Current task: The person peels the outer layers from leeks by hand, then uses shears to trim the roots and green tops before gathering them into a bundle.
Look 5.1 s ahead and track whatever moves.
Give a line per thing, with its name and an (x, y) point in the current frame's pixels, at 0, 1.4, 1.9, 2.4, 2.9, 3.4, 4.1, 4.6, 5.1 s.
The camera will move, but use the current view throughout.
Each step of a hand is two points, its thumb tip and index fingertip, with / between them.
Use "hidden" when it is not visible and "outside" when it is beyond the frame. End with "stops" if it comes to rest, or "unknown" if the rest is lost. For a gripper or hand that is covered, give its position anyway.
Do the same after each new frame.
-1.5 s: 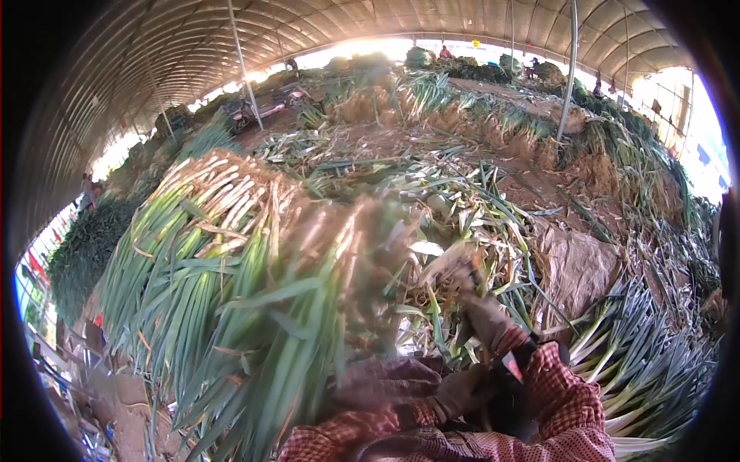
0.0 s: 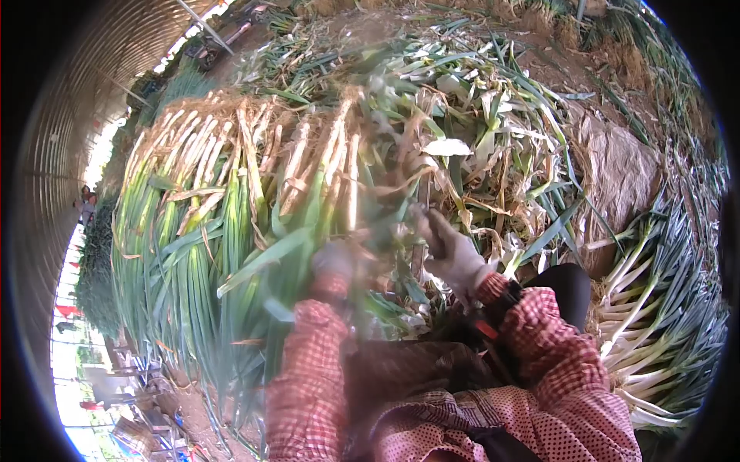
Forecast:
air gun with hose: (428, 233) (417, 243) (381, 260) (406, 299) (388, 263) (388, 213) (362, 201) (382, 280) (373, 275)
leek: (351, 231) (372, 244) (379, 239) stops
leek: hidden hidden (330, 217) (353, 246) (353, 238) (364, 226) (354, 240) stops
leek: hidden hidden hidden hidden hidden hidden (318, 182) (326, 219) (297, 215)
left hand: (367, 257)/(340, 250) (389, 265)/(373, 264) (331, 229)/(324, 225) (344, 239)/(342, 242) (336, 238)/(336, 249) (362, 256)/(357, 255) (319, 202)/(305, 199) (341, 257)/(317, 250) (313, 252)/(309, 239)
right hand: (426, 261)/(431, 210) (419, 270)/(423, 221) (385, 286)/(376, 238) (414, 327)/(408, 274) (396, 294)/(389, 242) (393, 241)/(390, 197) (368, 223)/(364, 182) (389, 310)/(383, 258) (380, 301)/(362, 245)

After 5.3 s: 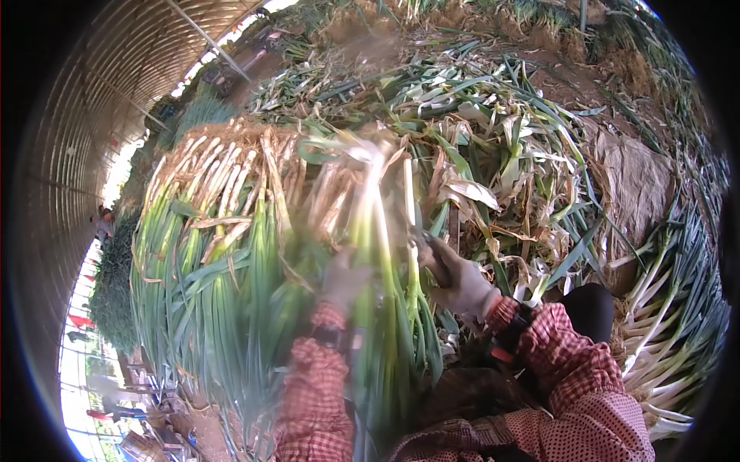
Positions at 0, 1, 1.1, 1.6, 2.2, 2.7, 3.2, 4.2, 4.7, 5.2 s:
air gun with hose: (430, 259) (388, 235) (384, 205) (415, 305) (420, 240) (404, 213) (389, 218) (403, 261) (416, 290) (381, 224)
leek: (361, 243) (373, 262) (373, 262) (373, 262) hidden hidden hidden hidden hidden hidden
leek: hidden (343, 233) (350, 233) (353, 250) (375, 248) (401, 268) (398, 261) (398, 261) (398, 261) hidden
leek: hidden hidden hidden hidden hidden hidden (359, 235) (359, 251) (348, 252) (355, 264)
left hand: (364, 265)/(354, 251) (346, 263)/(341, 257) (347, 261)/(341, 254) (346, 270)/(337, 264) (379, 292)/(362, 279) (413, 311)/(402, 278) (368, 265)/(358, 258) (363, 287)/(364, 281) (359, 294)/(340, 279) (358, 294)/(343, 286)
right hand: (433, 287)/(432, 237) (400, 252)/(392, 223) (392, 221)/(391, 202) (420, 339)/(410, 285) (424, 260)/(421, 217) (408, 236)/(409, 197) (409, 238)/(402, 212) (420, 282)/(403, 250) (425, 315)/(402, 270) (387, 247)/(392, 219)

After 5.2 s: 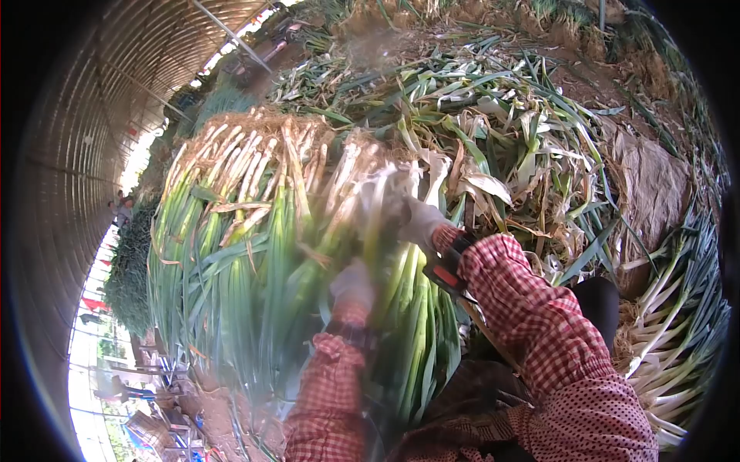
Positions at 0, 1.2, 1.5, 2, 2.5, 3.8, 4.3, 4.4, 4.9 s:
air gun with hose: (397, 211) (391, 271) (372, 265) (390, 242) (374, 269) (383, 209) (375, 209) (372, 209) (409, 209)
leek: (370, 248) (384, 272) hidden hidden hidden hidden hidden hidden hidden
leek: hidden (329, 240) (329, 243) (364, 251) (396, 248) hidden hidden hidden hidden
leek: hidden hidden hidden hidden (328, 226) (352, 229) (352, 249) (353, 251) (376, 256)
left hand: (372, 279)/(358, 271) (322, 269)/(306, 258) (322, 267)/(311, 258) (361, 273)/(361, 273) (384, 285)/(387, 280) (353, 259)/(342, 248) (356, 271)/(354, 267) (357, 274)/(354, 268) (334, 261)/(325, 254)
right hand: (402, 234)/(408, 208) (406, 296)/(384, 256) (384, 288)/(374, 245) (398, 260)/(393, 231) (392, 285)/(373, 249) (391, 230)/(392, 208) (382, 227)/(386, 211) (381, 226)/(386, 211) (426, 231)/(422, 208)

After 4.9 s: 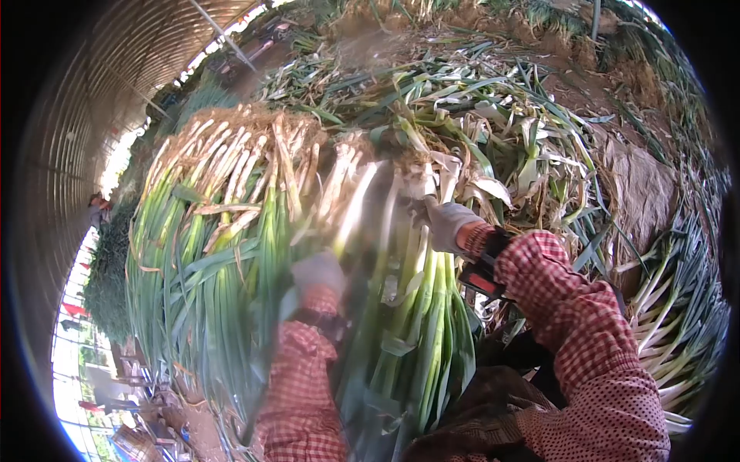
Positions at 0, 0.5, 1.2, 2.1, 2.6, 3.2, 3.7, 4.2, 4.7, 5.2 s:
air gun with hose: (420, 214) (425, 250) (435, 255) (449, 265) (362, 194) (410, 314) (397, 309) (384, 271) (372, 249) (412, 268)
leek: (339, 246) (374, 242) (374, 242) hidden hidden hidden hidden hidden hidden hidden
leek: hidden (332, 242) (361, 254) (390, 262) (370, 267) (370, 267) (370, 267) (370, 267) (370, 267) hidden
leek: hidden hidden hidden hidden (316, 231) (319, 273) (337, 259) (338, 251) (334, 254) (355, 263)
left hand: (335, 270)/(325, 262) (333, 261)/(321, 254) (356, 247)/(355, 257) (372, 261)/(370, 263) (321, 238)/(314, 242) (331, 290)/(309, 271) (353, 278)/(318, 256) (351, 278)/(322, 260) (344, 274)/(336, 263) (350, 268)/(347, 269)
right hand: (439, 238)/(433, 213) (444, 283)/(427, 237) (455, 280)/(435, 231) (465, 289)/(443, 244) (369, 207)/(364, 185) (427, 338)/(403, 284) (412, 336)/(393, 285) (390, 298)/(381, 254) (381, 267)/(372, 231) (421, 299)/(404, 245)

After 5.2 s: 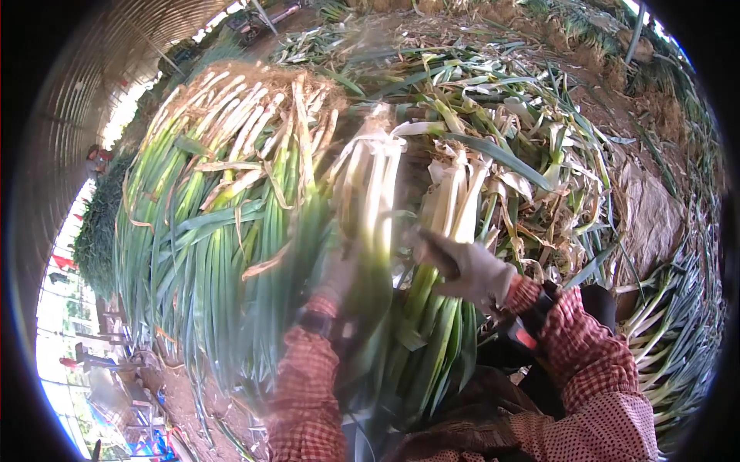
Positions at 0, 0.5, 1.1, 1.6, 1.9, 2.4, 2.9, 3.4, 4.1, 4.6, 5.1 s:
air gun with hose: (434, 255) (387, 243) (388, 258) (393, 267) (401, 202) (391, 241) (395, 266) (412, 238) (412, 235) (401, 216) (389, 219)
leek: (368, 240) (404, 254) (403, 239) (403, 239) hidden hidden hidden hidden hidden hidden hidden
leek: hidden hidden (344, 218) (333, 229) (347, 228) (346, 246) (347, 236) (386, 250) (362, 235) hidden hidden
leek: hidden hidden hidden hidden hidden hidden hidden hidden hidden (346, 198) (339, 216)
left hand: (360, 245)/(356, 245) (396, 273)/(393, 269) (347, 235)/(330, 220) (339, 244)/(323, 234) (352, 241)/(338, 237) (324, 245)/(323, 246) (348, 253)/(337, 241) (390, 260)/(384, 256) (335, 214)/(328, 211) (328, 146)/(328, 153) (340, 228)/(334, 222)
right hand: (439, 290)/(428, 229) (403, 269)/(383, 226) (406, 285)/(387, 242) (408, 287)/(383, 241) (411, 233)/(407, 190) (402, 266)/(393, 236) (411, 293)/(392, 252) (422, 267)/(405, 219) (426, 258)/(410, 219) (416, 237)/(401, 206) (398, 244)/(388, 205)

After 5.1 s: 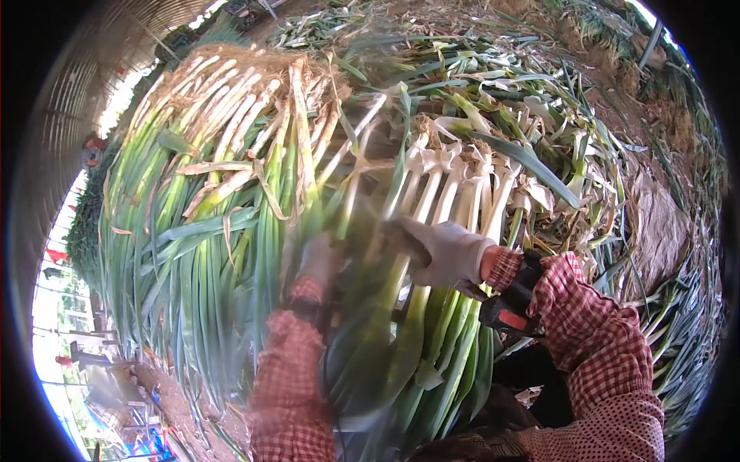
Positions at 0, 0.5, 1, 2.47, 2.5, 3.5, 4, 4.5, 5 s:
air gun with hose: (406, 241) (396, 250) (401, 322) (402, 250) (402, 252) (413, 306) (369, 198) (373, 164) (421, 315)
leek: (343, 229) (333, 251) (334, 267) hidden hidden hidden hidden hidden hidden
bunch of leeks: (308, 191) (308, 191) (308, 191) (316, 190) (322, 192) (328, 234) (329, 221) (316, 213) (327, 224)
left hand: (344, 242)/(337, 234) (329, 284)/(325, 282) (319, 260)/(315, 270) (345, 225)/(329, 222) (347, 229)/(333, 226) (340, 266)/(335, 252) (348, 271)/(334, 242) (353, 268)/(338, 237) (320, 255)/(310, 252)
right hand: (417, 274)/(405, 222) (407, 292)/(393, 241) (418, 359)/(389, 294) (413, 290)/(396, 228) (412, 292)/(396, 228) (422, 341)/(404, 271) (371, 227)/(377, 180) (373, 195)/(384, 151) (417, 367)/(410, 289)

